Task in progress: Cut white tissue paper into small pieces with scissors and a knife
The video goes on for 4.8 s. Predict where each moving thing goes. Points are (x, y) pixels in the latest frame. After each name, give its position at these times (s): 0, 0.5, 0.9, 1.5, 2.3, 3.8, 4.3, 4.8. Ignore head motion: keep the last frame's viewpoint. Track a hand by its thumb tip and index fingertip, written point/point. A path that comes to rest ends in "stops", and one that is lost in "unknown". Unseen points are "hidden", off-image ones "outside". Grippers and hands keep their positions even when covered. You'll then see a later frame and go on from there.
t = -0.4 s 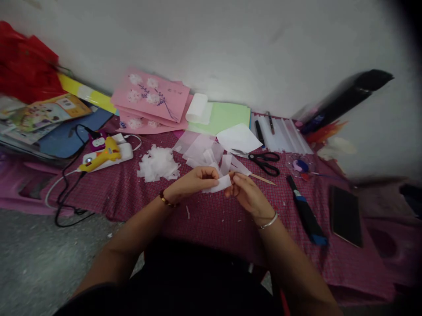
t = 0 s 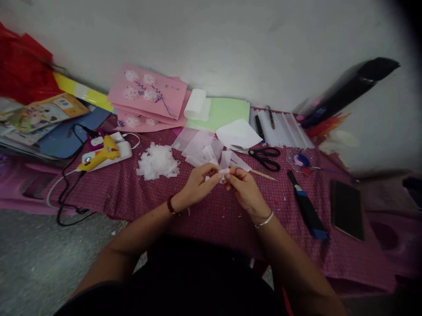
black scissors: (258, 155) (258, 155) (258, 155) (258, 155) (258, 155) hidden (163, 180) (161, 176)
white tissue strip: (222, 175) (228, 172) (237, 177) (231, 185) (227, 193) (146, 173) (139, 162) (140, 166)
left hand: (222, 175)/(220, 179) (205, 163)/(201, 162) (228, 186)/(226, 186) (229, 185)/(227, 186) (226, 198)/(228, 193) (148, 174)/(147, 169) (133, 164)/(131, 162) (135, 170)/(133, 168)
right hand: (223, 175)/(227, 177) (249, 168)/(253, 168) (243, 173)/(246, 175) (233, 182)/(234, 185) (228, 191)/(229, 196) unknown

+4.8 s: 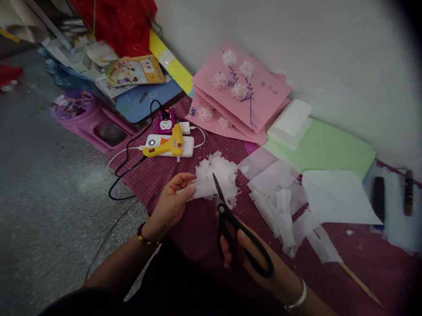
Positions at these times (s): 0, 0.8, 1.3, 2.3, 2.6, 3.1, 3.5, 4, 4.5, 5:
black scissors: (231, 225) (228, 225) (227, 220) (223, 227) (219, 222) (225, 227) (268, 286) outside outside (233, 300)
white tissue strip: (205, 187) (200, 181) (203, 187) (198, 180) (198, 182) hidden hidden hidden hidden hidden
white tissue strip: hidden hidden hidden hidden hidden hidden hidden (269, 201) (254, 217) (211, 209)
left hand: (198, 188)/(194, 180) (198, 181)/(195, 168) (202, 191)/(200, 178) (198, 184)/(197, 170) (202, 188)/(202, 170) (198, 183)/(201, 168) (198, 199)/(201, 192) (257, 203)/(268, 196) (245, 215)/(238, 207) (202, 214)/(199, 209)
right hand: (236, 231)/(218, 221) (239, 239)/(215, 228) (237, 232)/(217, 223) (236, 241)/(218, 229) (228, 234)/(216, 225) (246, 232)/(220, 227) (288, 279)/(246, 257) outside outside (234, 286)/(218, 264)

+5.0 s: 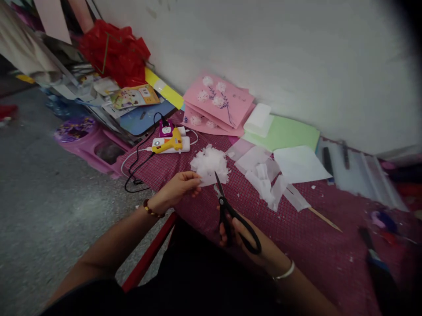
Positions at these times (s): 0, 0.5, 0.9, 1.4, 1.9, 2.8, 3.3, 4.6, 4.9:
black scissors: (229, 212) (223, 192) (218, 193) (220, 187) (223, 188) (221, 192) (221, 188) (240, 205) (268, 245)
white tissue strip: (210, 179) (201, 164) (197, 159) (200, 165) (197, 160) (202, 163) (201, 169) hidden hidden
left hand: (203, 182)/(200, 182) (195, 166)/(194, 168) (194, 159)/(193, 158) (195, 167)/(195, 166) (195, 161)/(195, 156) (204, 169)/(204, 158) (200, 168)/(196, 174) (203, 159)/(202, 167) (240, 178)/(240, 181)
right hand: (231, 219)/(220, 217) (223, 195)/(216, 194) (219, 198)/(211, 195) (223, 189)/(213, 190) (227, 194)/(216, 191) (224, 198)/(214, 195) (222, 193)/(214, 193) (250, 211)/(227, 209) (279, 262)/(252, 243)

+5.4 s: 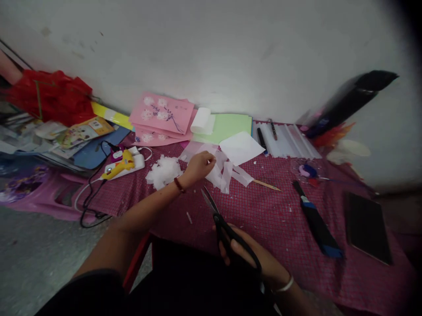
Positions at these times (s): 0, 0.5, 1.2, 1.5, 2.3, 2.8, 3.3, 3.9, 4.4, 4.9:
black scissors: (226, 230) (192, 214) (166, 202) (166, 200) (172, 200) (173, 200) (172, 196) (175, 200) (174, 195) (185, 198)
white tissue strip: (216, 163) (173, 173) (149, 175) (148, 178) (153, 174) (151, 175) (155, 176) (148, 173) (155, 173) hidden
left hand: (215, 162)/(214, 167) (167, 173)/(162, 167) (146, 179)/(143, 174) (147, 178)/(144, 175) (151, 174)/(149, 172) (146, 173)/(143, 173) (153, 176)/(152, 175) (147, 172)/(144, 169) (157, 175)/(155, 170) (154, 174)/(155, 169)
right hand: (230, 241)/(215, 233) (193, 219)/(185, 216) (159, 206)/(165, 211) (159, 204)/(166, 207) (168, 203)/(171, 206) (170, 203)/(170, 203) (169, 200)/(171, 204) (172, 205)/(174, 204) (170, 199)/(173, 201) (189, 195)/(178, 203)

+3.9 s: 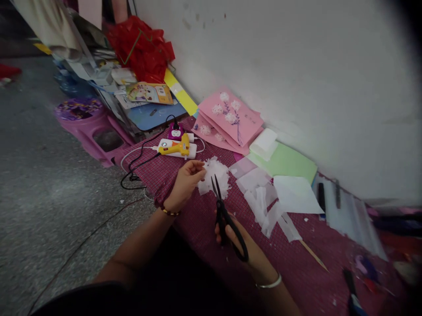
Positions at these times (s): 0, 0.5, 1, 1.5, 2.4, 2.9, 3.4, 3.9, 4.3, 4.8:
black scissors: (225, 218) (225, 211) (239, 225) (260, 274) (254, 255) (227, 223) (224, 218) (225, 213) (218, 215) (219, 212)
white tissue strip: hidden hidden hidden (258, 199) (240, 199) (213, 189) (203, 175) (201, 179) stops
left hand: (208, 172)/(204, 166) (213, 179)/(212, 171) (210, 175)/(212, 171) (249, 198)/(256, 199) (235, 199)/(222, 196) (210, 191)/(202, 192) (200, 176)/(195, 180) (198, 179)/(192, 183) (203, 180)/(196, 182) (205, 182)/(203, 184)
right hand: (226, 225)/(216, 217) (224, 216)/(216, 214) (249, 227)/(226, 222) (270, 294)/(243, 269) (260, 270)/(240, 252) (228, 232)/(217, 222) (225, 227)/(214, 218) (228, 220)/(216, 211) (219, 224)/(208, 216) (217, 217)/(211, 212)

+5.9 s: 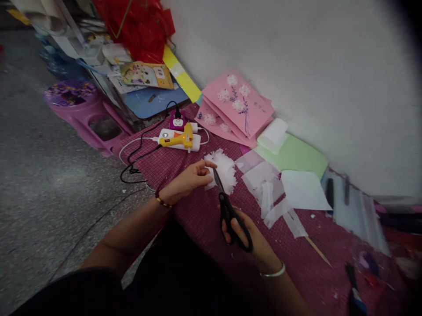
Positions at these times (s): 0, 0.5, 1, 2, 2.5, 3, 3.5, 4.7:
black scissors: (229, 210) (243, 221) (271, 273) (272, 255) (243, 221) (231, 206) (229, 204) (238, 208)
white tissue strip: hidden hidden (275, 198) (251, 186) (222, 177) (215, 174) (214, 176) (210, 171)
left hand: (215, 180)/(217, 170) (211, 175)/(214, 167) (269, 194)/(269, 195) (250, 191)/(243, 193) (220, 176)/(214, 178) (216, 174)/(210, 179) (219, 176)/(212, 178) (211, 170)/(206, 171)
right hand: (230, 217)/(217, 209) (256, 227)/(227, 218) (278, 292)/(254, 267) (276, 273)/(256, 234) (238, 233)/(231, 209) (224, 216)/(222, 196) (225, 215)/(226, 195) (239, 218)/(232, 213)

